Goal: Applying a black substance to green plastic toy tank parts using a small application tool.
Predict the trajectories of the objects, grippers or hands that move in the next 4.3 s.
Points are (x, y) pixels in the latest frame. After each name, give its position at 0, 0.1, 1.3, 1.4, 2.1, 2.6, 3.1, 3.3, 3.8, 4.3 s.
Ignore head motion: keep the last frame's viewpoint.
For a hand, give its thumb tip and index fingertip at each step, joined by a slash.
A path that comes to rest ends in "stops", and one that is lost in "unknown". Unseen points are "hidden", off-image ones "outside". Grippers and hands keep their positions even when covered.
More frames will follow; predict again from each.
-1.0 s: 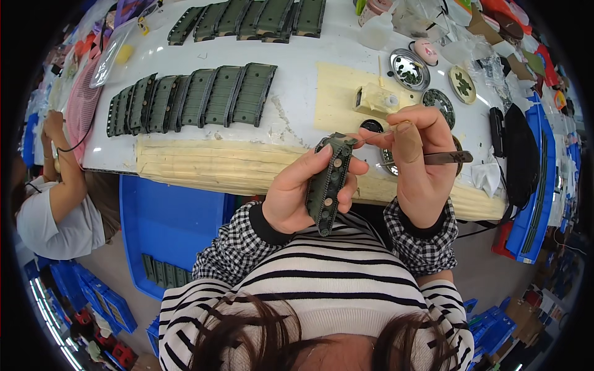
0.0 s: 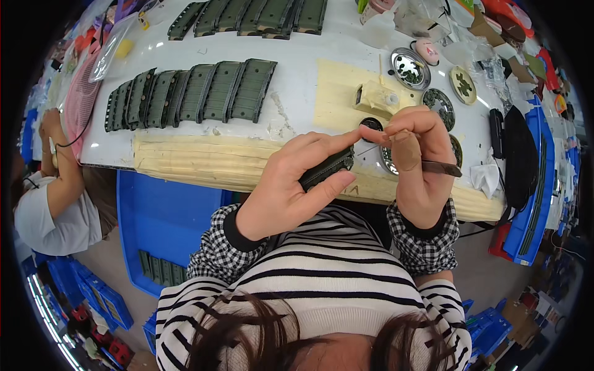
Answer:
green camouflage toy tank hull: (328, 168) (326, 169) (331, 152) (331, 154) (324, 166) (199, 105) (157, 98) (166, 97) (192, 95) (192, 95)
green camouflage toy tank hull: (278, 13) (278, 13) (278, 13) (278, 13) (278, 13) (278, 13) (278, 13) (278, 13) (288, 68) (301, 139)
metal tweezers: (422, 166) (419, 165) (431, 130) (431, 152) (401, 206) (432, 178) (434, 179) (439, 185) (442, 176) (436, 152)
left hand: (340, 177)/(353, 135) (339, 177)/(353, 136) (311, 163)/(339, 124) (311, 164)/(341, 127) (292, 137)/(345, 139) (237, 110)/(198, 75) (198, 84)/(173, 69) (256, 17)/outside outside (303, 131)/(307, 109)
right hand: (395, 134)/(392, 126) (389, 135)/(385, 128) (412, 111)/(412, 92) (404, 127)/(405, 104) (359, 168)/(359, 141) (401, 154)/(405, 130) (403, 153)/(406, 133) (459, 187)/(413, 140) (421, 168)/(425, 152) (415, 141)/(413, 139)

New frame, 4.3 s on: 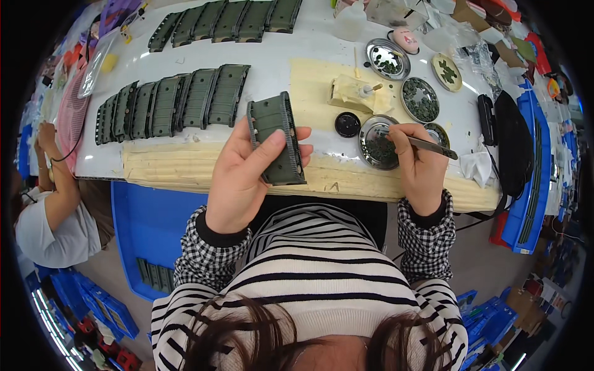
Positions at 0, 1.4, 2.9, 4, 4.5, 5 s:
green camouflage toy tank hull: (276, 139) (326, 171) (285, 147) stops
metal tweezers: (420, 143) (368, 221) (398, 137) (397, 180) (394, 180) (386, 191)
left hand: (274, 132)/(280, 109) (316, 140)/(335, 159) (290, 144)/(297, 117) (284, 136)/(290, 118) stops
right hand: (397, 133)/(395, 131) (343, 198)/(339, 176) (371, 125)/(367, 122) (359, 169)/(348, 156) (356, 170)/(347, 156) (346, 178)/(341, 160)

